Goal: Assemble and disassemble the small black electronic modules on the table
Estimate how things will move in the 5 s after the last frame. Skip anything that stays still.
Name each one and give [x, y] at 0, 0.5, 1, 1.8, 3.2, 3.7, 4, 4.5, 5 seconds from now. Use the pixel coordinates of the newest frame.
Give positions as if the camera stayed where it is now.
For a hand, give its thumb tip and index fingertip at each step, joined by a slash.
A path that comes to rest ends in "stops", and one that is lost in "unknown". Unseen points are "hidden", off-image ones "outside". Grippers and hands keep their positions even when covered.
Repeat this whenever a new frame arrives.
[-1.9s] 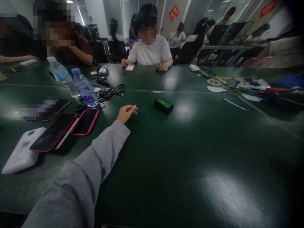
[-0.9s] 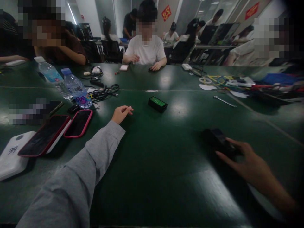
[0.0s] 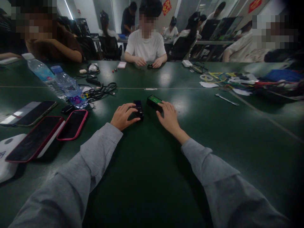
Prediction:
right hand: [159, 111]/[159, 103] [159, 113]/[158, 108] [158, 112]/[158, 109] [158, 112]/[158, 110] [152, 116]/[154, 113] [153, 115]/[154, 112] [153, 114]/[154, 112] stops

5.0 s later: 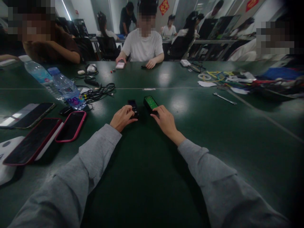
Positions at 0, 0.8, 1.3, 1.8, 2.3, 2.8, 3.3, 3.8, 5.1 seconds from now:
black module casing: [150, 106] [158, 106] [159, 106] [157, 106] [151, 107] [155, 106] [150, 105] [153, 105] [160, 96]
green circuit board with small screen: [152, 103] [160, 102] [160, 102] [156, 103] [151, 108] hidden hidden hidden hidden
left hand: [137, 119]/[132, 115] [133, 116]/[132, 106] [134, 116]/[134, 107] [134, 116]/[134, 107] [134, 116]/[135, 107] [134, 116]/[135, 106] [135, 117]/[135, 106] [141, 117]/[135, 100] [139, 113]/[135, 102]
right hand: [152, 114]/[153, 111] [159, 112]/[159, 109] [157, 111]/[165, 101] [158, 113]/[161, 102] [152, 115]/[154, 104] [158, 113]/[159, 101] [147, 116]/[148, 105] [152, 112]/[155, 101] [157, 108]/[163, 93]

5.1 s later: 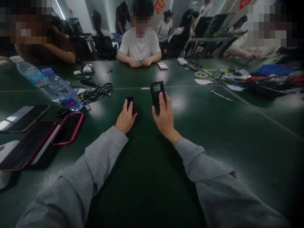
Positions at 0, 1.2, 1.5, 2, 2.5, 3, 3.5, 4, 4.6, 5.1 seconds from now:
black module casing: [158, 95] [146, 105] [145, 105] [146, 105] [146, 105] [146, 105] [146, 104] [145, 104] [146, 104] [147, 105]
black module casing: [130, 105] [126, 94] [116, 103] [119, 106] stops
left hand: [137, 113]/[133, 101] [132, 110]/[129, 95] [122, 113]/[120, 101] [126, 115]/[122, 103] [127, 116]/[129, 108] [127, 117]/[124, 104] [127, 117]/[124, 103] [126, 117]/[129, 106] [126, 118]/[131, 109] [127, 118]/[129, 106]
right hand: [155, 107]/[161, 91] [144, 112]/[148, 101] [144, 112]/[148, 101] [144, 112]/[149, 101] [144, 112]/[147, 103] [145, 112]/[147, 103] [145, 112]/[147, 102] [144, 114]/[141, 104] [146, 114]/[144, 103] [162, 106]/[166, 97]

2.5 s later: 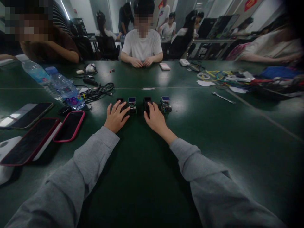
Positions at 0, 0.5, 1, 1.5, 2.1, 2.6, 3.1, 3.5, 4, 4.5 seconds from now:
left hand: [128, 116]/[130, 108] [128, 116]/[125, 104] [128, 117]/[126, 103] [127, 117]/[130, 106] [127, 117]/[132, 109] [128, 117]/[130, 106] [128, 117]/[129, 105] stops
right hand: [145, 112]/[149, 103] [146, 112]/[149, 103] [146, 112]/[148, 103] [145, 114]/[143, 104] [147, 114]/[146, 103] [163, 107]/[167, 98] [162, 108]/[165, 99] [160, 108]/[163, 99] stops

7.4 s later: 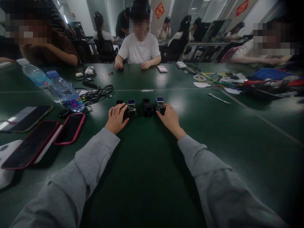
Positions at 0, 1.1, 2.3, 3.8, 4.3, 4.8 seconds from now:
left hand: [127, 118]/[127, 106] [123, 114]/[118, 123] [123, 117]/[120, 123] stops
right hand: [158, 111]/[162, 106] [159, 111]/[164, 103] [228, 144]/[236, 125] unknown

